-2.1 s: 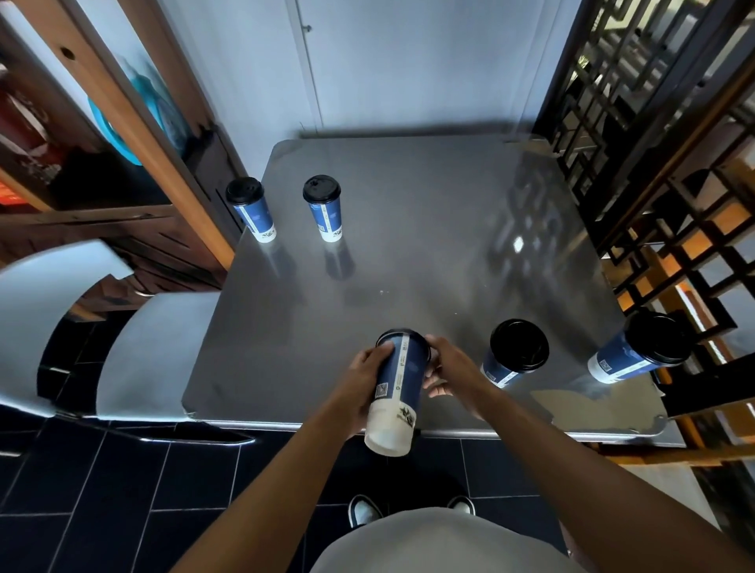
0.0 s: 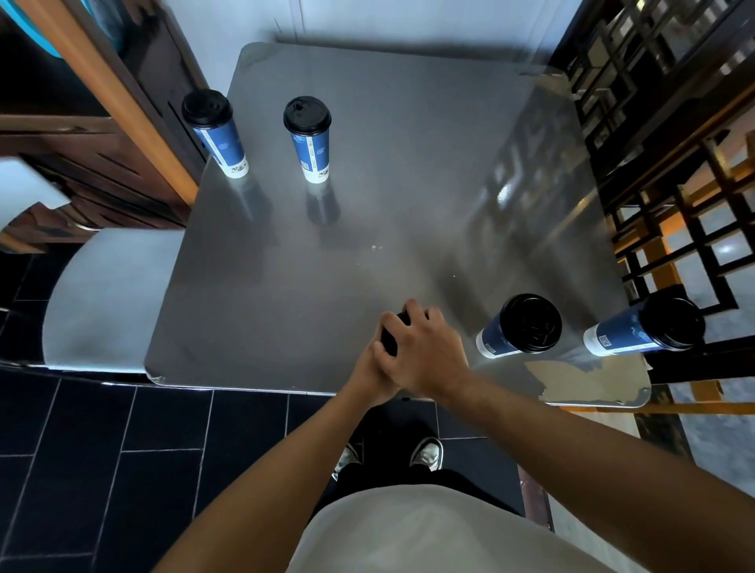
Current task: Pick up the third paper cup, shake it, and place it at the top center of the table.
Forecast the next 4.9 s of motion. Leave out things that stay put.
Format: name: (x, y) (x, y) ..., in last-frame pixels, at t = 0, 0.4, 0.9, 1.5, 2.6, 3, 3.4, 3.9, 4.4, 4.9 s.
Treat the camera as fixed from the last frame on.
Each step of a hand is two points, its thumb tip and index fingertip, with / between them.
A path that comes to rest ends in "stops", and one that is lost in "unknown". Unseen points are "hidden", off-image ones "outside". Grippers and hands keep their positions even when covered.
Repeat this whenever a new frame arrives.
blue paper cup with black lid: (395, 336) (395, 332) (401, 351) (395, 342) (397, 333) (396, 336) (394, 324) (388, 324) (392, 341) (397, 316)
right hand: (378, 341)/(393, 324) (374, 337)/(393, 318) (426, 290)/(404, 291) (403, 307)/(388, 312) (413, 292)/(395, 302) (411, 290)/(398, 311) (414, 290)/(398, 312) (414, 288)/(399, 311) (411, 292)/(400, 312) (423, 285)/(406, 306)

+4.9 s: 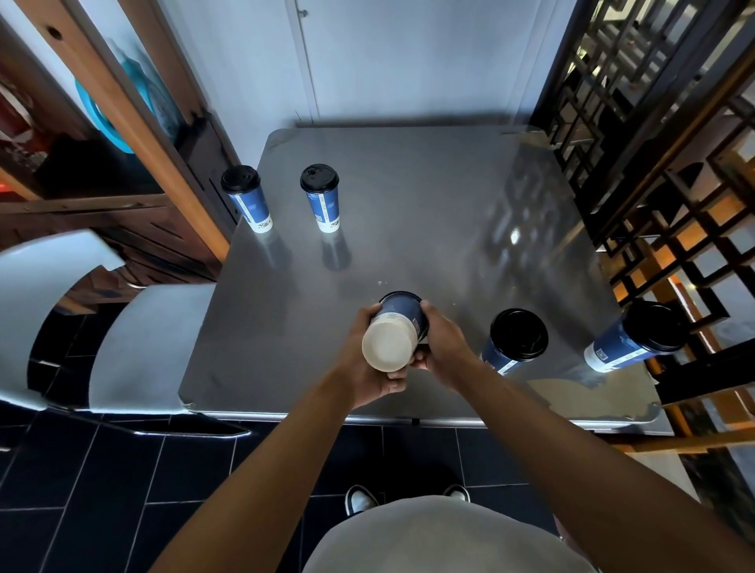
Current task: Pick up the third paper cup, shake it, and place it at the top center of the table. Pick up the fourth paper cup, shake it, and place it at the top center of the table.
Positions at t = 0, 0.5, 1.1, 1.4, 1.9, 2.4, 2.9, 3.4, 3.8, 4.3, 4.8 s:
blue paper cup with black lid: (395, 330) (397, 349) (394, 337) (396, 346) (392, 332) (380, 302) (405, 208) (403, 192) stops
left hand: (386, 308)/(411, 341) (398, 316)/(418, 339) (384, 313)/(407, 332) (385, 313)/(397, 327) (379, 305)/(395, 318) (370, 306)/(368, 293) (398, 234)/(388, 214) (393, 214)/(393, 192) (395, 217)/(395, 195) (386, 236)/(369, 217) (420, 272)/(419, 249)
right hand: (418, 303)/(403, 323) (418, 298)/(410, 320) (417, 299)/(405, 314) (409, 295)/(403, 313) (412, 299)/(403, 307) (379, 325)/(386, 298) (402, 235)/(409, 208) (401, 215)/(408, 195) (401, 221)/(407, 196) (426, 230)/(444, 209) (467, 254)/(480, 231)

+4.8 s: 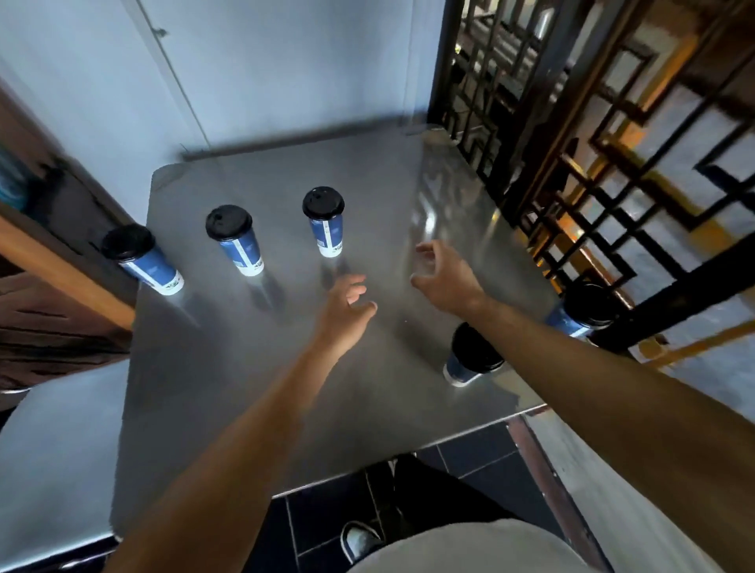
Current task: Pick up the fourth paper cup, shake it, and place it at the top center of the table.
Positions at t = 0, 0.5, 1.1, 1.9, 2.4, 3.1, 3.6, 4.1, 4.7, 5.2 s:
blue paper cup with black lid: (472, 356) (472, 356) (466, 355) (474, 369) (470, 367) (484, 358) (492, 360) (496, 392) (493, 393) (477, 363)
left hand: (369, 308)/(362, 282) (426, 371)/(454, 326) (477, 379)/(476, 330) (475, 342)/(478, 352) (496, 336)/(500, 352) (491, 333)/(492, 365) (528, 334)/(476, 339) (552, 383)/(520, 365) (545, 386)/(519, 355) (479, 323)/(485, 330)
right hand: (412, 279)/(418, 251) (498, 318)/(493, 312) (518, 369)/(494, 337) (500, 328)/(492, 352) (499, 316)/(487, 339) (496, 319)/(475, 340) (504, 317)/(488, 324) (514, 325)/(500, 329) (513, 336)/(485, 343) (497, 320)/(481, 315)

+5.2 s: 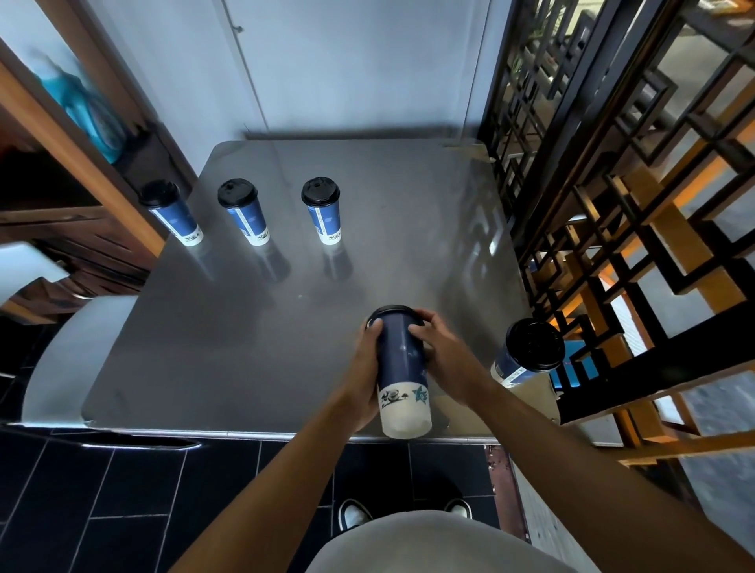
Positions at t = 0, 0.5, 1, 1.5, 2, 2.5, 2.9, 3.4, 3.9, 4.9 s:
blue paper cup with black lid: (401, 370) (407, 361) (412, 361) (414, 356) (410, 357) (411, 345) (410, 361) (408, 352) (407, 362) (403, 353)
left hand: (387, 325)/(405, 337) (384, 331)/(402, 345) (384, 325)/(409, 364) (387, 330)/(420, 371) (386, 318)/(400, 363) (386, 326)/(414, 357) (400, 322)/(415, 364) (392, 323)/(417, 357) (399, 329)/(410, 350) (389, 328)/(414, 341)
right hand: (411, 328)/(403, 321) (418, 337)/(405, 345) (419, 331)/(402, 347) (425, 326)/(402, 343) (428, 319)/(410, 331) (429, 320)/(412, 330) (424, 319)/(411, 335) (428, 321)/(413, 329) (429, 321)/(416, 324) (428, 315)/(412, 323)

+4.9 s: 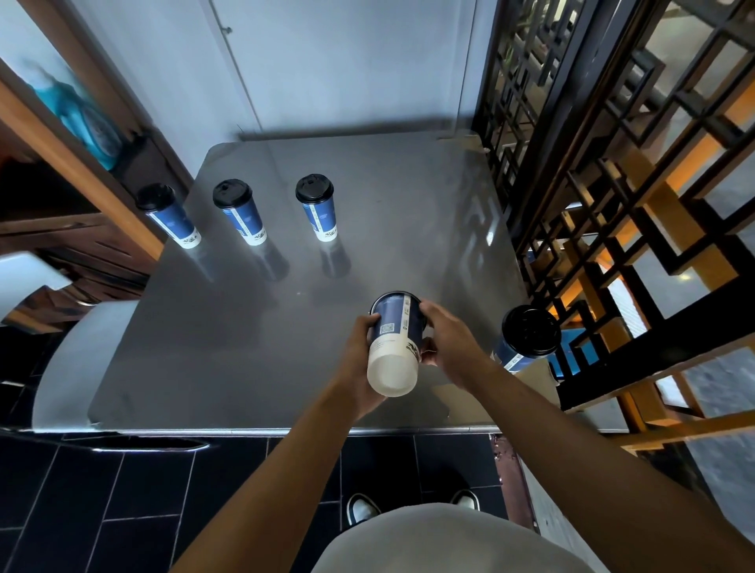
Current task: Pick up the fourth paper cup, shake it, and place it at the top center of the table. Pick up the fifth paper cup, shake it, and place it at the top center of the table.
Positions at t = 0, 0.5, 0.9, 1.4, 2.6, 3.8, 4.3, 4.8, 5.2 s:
blue paper cup with black lid: (395, 341) (404, 350) (395, 340) (395, 335) (396, 198) stops
blue paper cup with black lid: (525, 338) (525, 338) (525, 338) (525, 338) (525, 338) (525, 338) (525, 338) (511, 341) (507, 367)
left hand: (384, 319)/(410, 332) (386, 330)/(411, 339) (384, 319)/(406, 335) (385, 316)/(374, 324) (384, 218)/(385, 198) (416, 286)/(418, 271) (496, 354)/(510, 308) (497, 372)/(517, 320) (515, 349)/(510, 314)
right hand: (423, 305)/(408, 314) (418, 305)/(406, 312) (419, 307)/(409, 320) (397, 320)/(393, 333) (397, 222)/(400, 197) (471, 245)/(476, 233) (561, 303)/(554, 306) (557, 375)/(541, 333) (545, 332)/(533, 313)

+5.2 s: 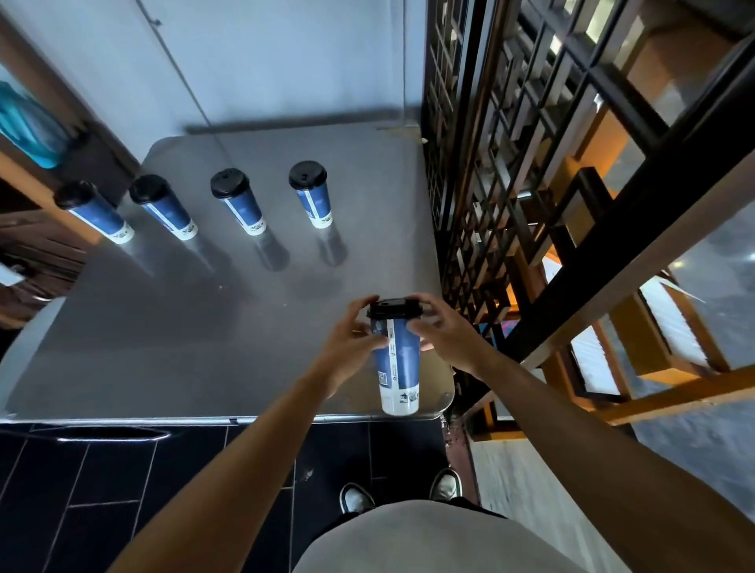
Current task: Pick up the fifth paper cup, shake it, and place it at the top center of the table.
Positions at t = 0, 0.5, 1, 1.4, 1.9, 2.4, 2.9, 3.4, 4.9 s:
blue paper cup with black lid: (396, 357) (392, 369) (365, 379) (377, 389) (379, 378) (376, 378) (366, 344) (374, 338) (383, 324)
left hand: (383, 339)/(381, 305) (372, 332)/(389, 346) (366, 344)/(365, 347) (398, 388)/(381, 364) (400, 389)/(379, 338) (399, 382)/(388, 342) (336, 291)/(377, 314) (340, 299)/(374, 315) (364, 297)/(384, 327)
right hand: (409, 322)/(405, 304) (392, 322)/(385, 334) (389, 313)/(374, 344) (368, 322)/(369, 327) (356, 328)/(348, 331) (354, 330)/(339, 324) (366, 296)/(359, 287) (366, 297)/(366, 307) (388, 291)/(370, 307)

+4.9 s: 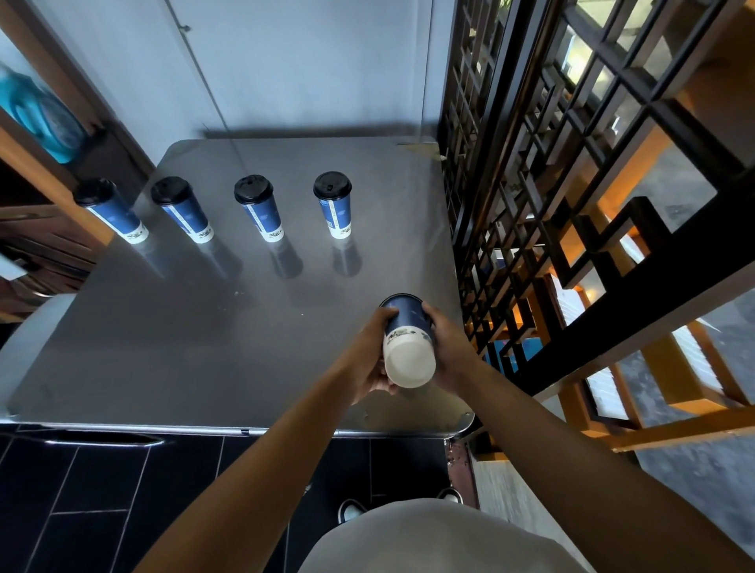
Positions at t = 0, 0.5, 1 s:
left hand: (398, 312)/(414, 342) (394, 317)/(395, 338) (382, 311)/(405, 349)

